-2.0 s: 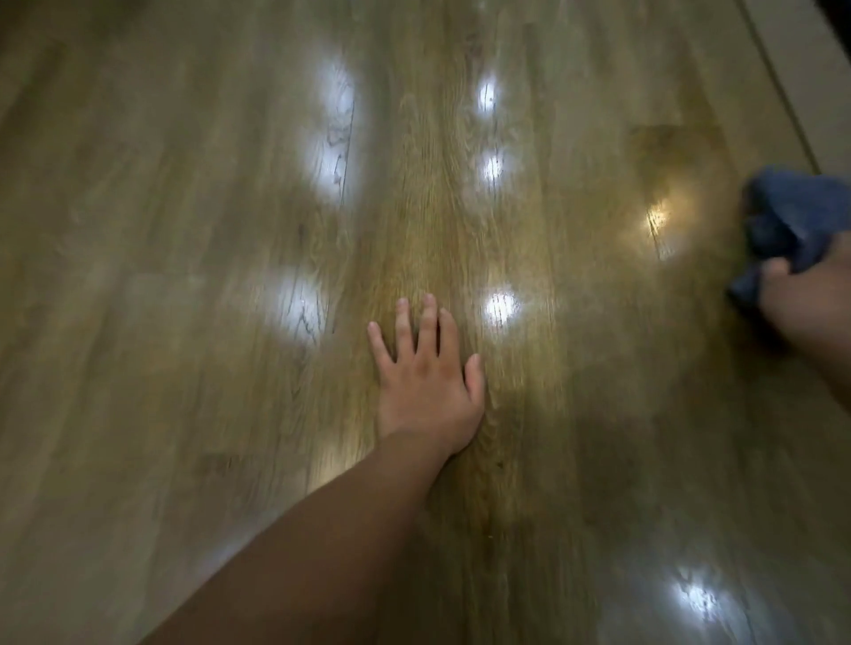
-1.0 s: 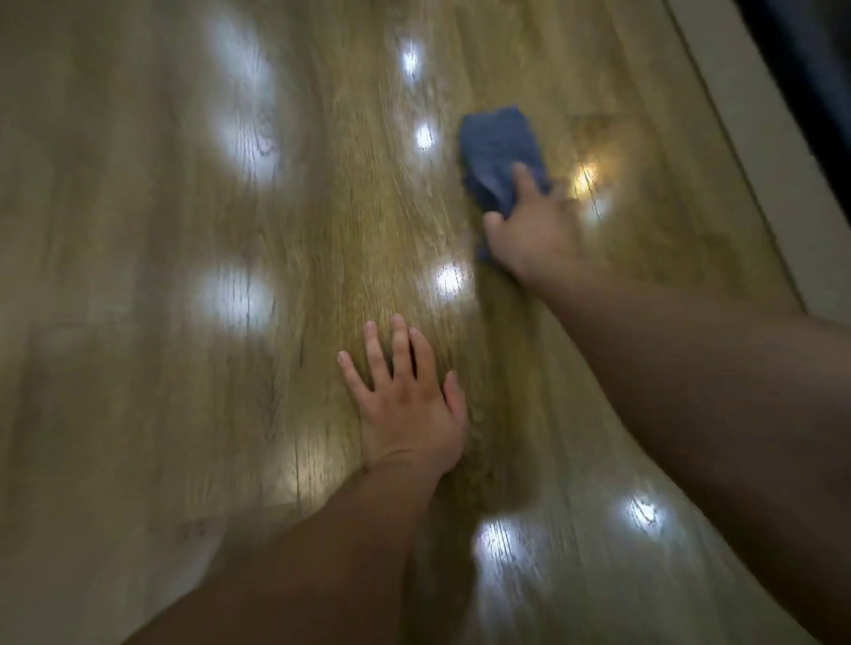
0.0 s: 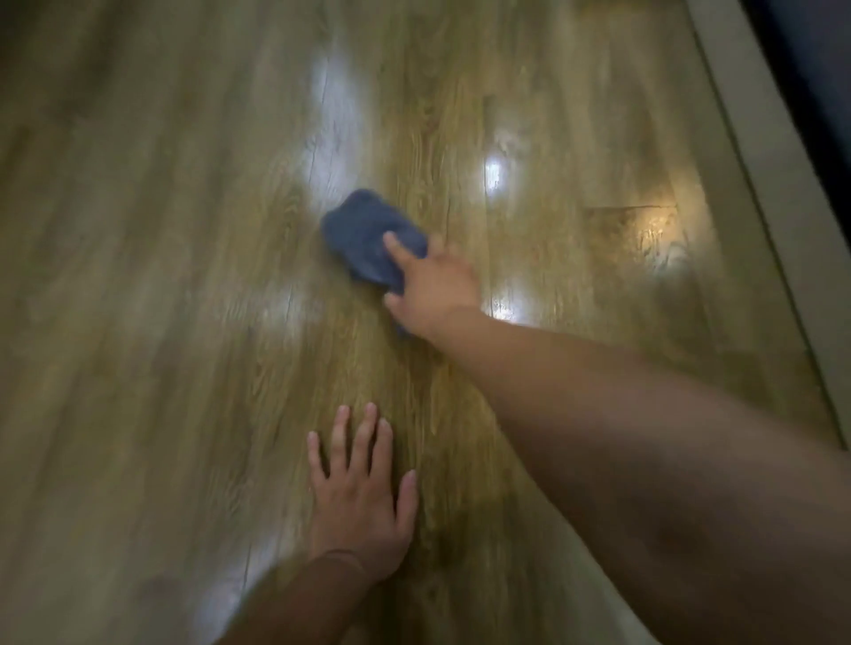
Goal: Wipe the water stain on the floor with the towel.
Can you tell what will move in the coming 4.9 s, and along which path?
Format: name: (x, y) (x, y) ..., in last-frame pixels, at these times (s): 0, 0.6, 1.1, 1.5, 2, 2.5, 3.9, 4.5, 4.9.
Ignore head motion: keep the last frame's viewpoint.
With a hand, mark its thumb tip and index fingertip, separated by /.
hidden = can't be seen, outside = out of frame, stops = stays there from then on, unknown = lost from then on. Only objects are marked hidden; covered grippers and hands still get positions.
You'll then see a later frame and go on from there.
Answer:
blue-gray towel: (378, 242) (728, 213) (590, 155) (685, 158) (419, 114) (436, 22) (722, 176) (594, 281) (590, 281)
left hand: (411, 477)/(383, 434) (395, 278)/(375, 237) (399, 282)/(380, 245) (395, 285)/(377, 253) (395, 287)/(376, 255) (397, 292)/(378, 249) (397, 287)/(377, 251) (398, 283)/(377, 241) (426, 316)/(390, 254)
right hand: (391, 286)/(399, 225) (718, 256)/(773, 221) (555, 186)/(612, 157) (664, 193)/(711, 162) (448, 134)/(445, 103) (430, 47)/(457, 26) (688, 207)/(732, 205) (574, 320)/(610, 316) (578, 321)/(619, 297)

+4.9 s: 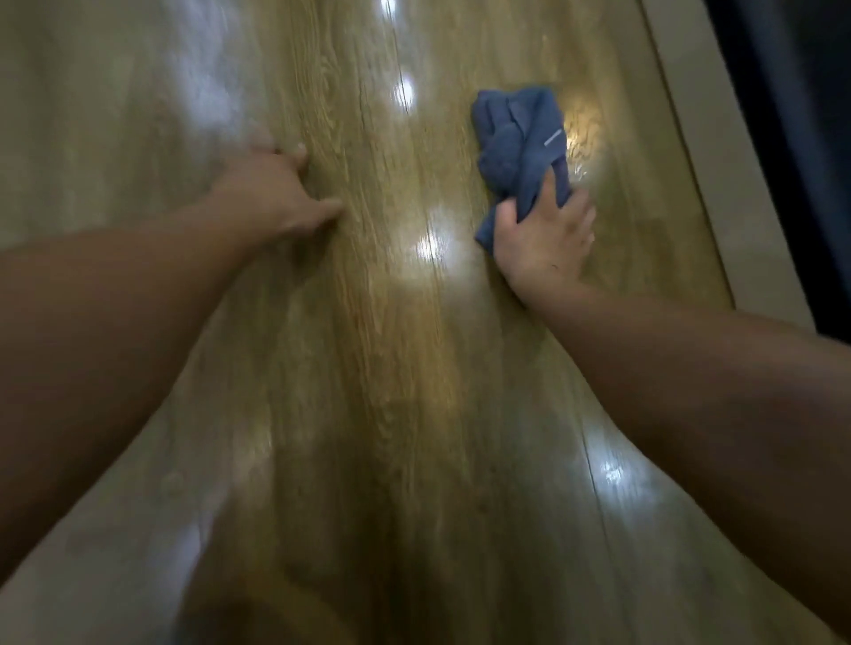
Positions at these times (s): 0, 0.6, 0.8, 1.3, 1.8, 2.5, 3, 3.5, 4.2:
blue-gray towel: (520, 157) (354, 223) (427, 173) (599, 106) (469, 177) (391, 236) (453, 595) (495, 376) (618, 250)
left hand: (355, 208)/(303, 144) (378, 380)/(338, 251) (368, 372)/(338, 242) (363, 373)/(339, 242) (377, 349)/(337, 244) (382, 248)/(363, 203) outside/(414, 626) (470, 437)/(472, 367) (597, 305)/(622, 263)
right hand: (511, 200)/(547, 172) (385, 273)/(373, 218) (457, 216)/(457, 169) (593, 143)/(620, 114) (483, 240)/(489, 190) (399, 250)/(379, 199) (510, 626)/(459, 602) (526, 405)/(508, 348) (664, 279)/(643, 248)

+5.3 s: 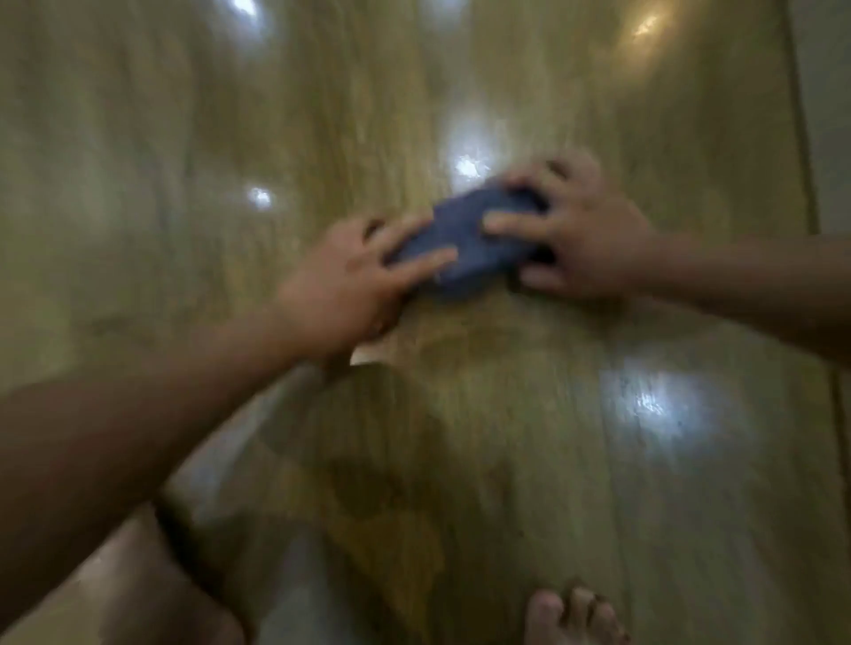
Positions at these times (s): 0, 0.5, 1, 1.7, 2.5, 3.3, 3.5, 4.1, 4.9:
blue-gray towel: (468, 237) (446, 484) (421, 110) (499, 82) outside outside outside outside outside
left hand: (408, 278)/(439, 242) (429, 525)/(435, 498) (399, 156)/(394, 73) (466, 117)/(462, 43) (375, 168)/(337, 41) (347, 128)/outside outside outside outside
right hand: (508, 264)/(485, 207) (514, 540)/(463, 466) (445, 131)/(422, 48) (516, 126)/(519, 46) (409, 25)/outside outside outside outside (487, 21)/outside

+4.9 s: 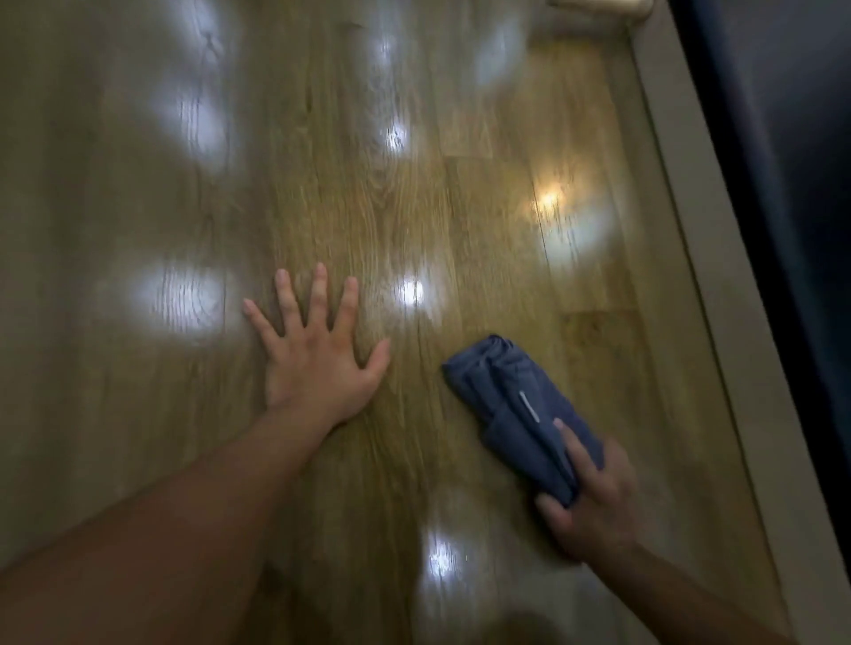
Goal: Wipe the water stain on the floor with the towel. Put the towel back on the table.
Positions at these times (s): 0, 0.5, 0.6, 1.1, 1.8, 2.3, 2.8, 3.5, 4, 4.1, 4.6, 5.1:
blue-gray towel: (524, 419) (528, 423) (528, 424) outside outside (738, 508) (697, 504) outside hidden hidden hidden hidden
left hand: (389, 339)/(349, 276) (402, 425)/(368, 327) (410, 525)/(394, 403) outside/(392, 553) outside/(409, 553) outside/(406, 547) (465, 628)/(476, 519) outside unknown
right hand: (540, 494)/(554, 411) (539, 485)/(564, 415) (538, 480)/(566, 414) outside outside (723, 560)/(763, 515) (684, 560)/(718, 504) outside unknown

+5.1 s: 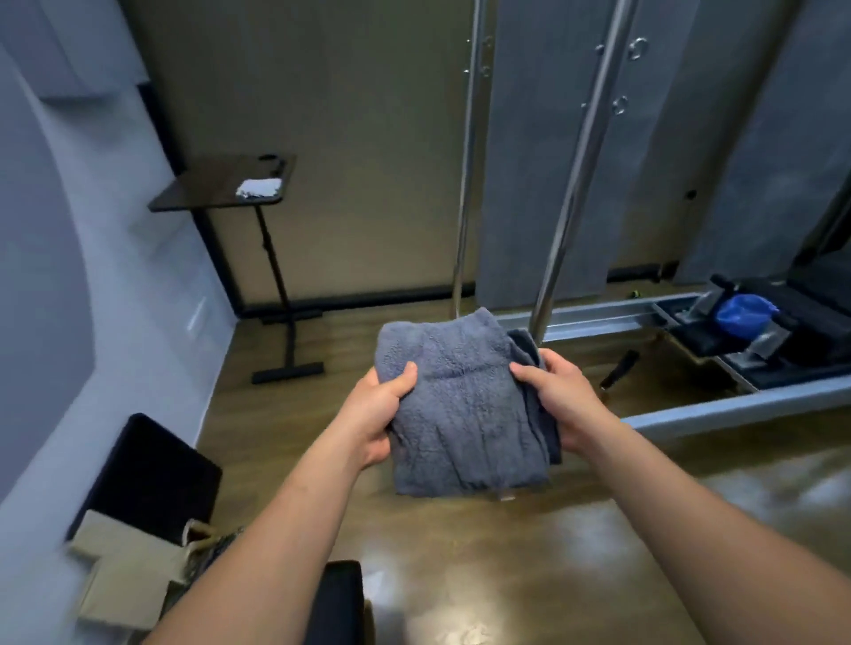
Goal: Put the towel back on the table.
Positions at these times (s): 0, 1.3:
blue-gray towel: (464, 406) (224, 187)
left hand: (420, 369)/(426, 363) (205, 182)/(201, 167)
right hand: (509, 368)/(506, 361) (237, 170)/(234, 161)

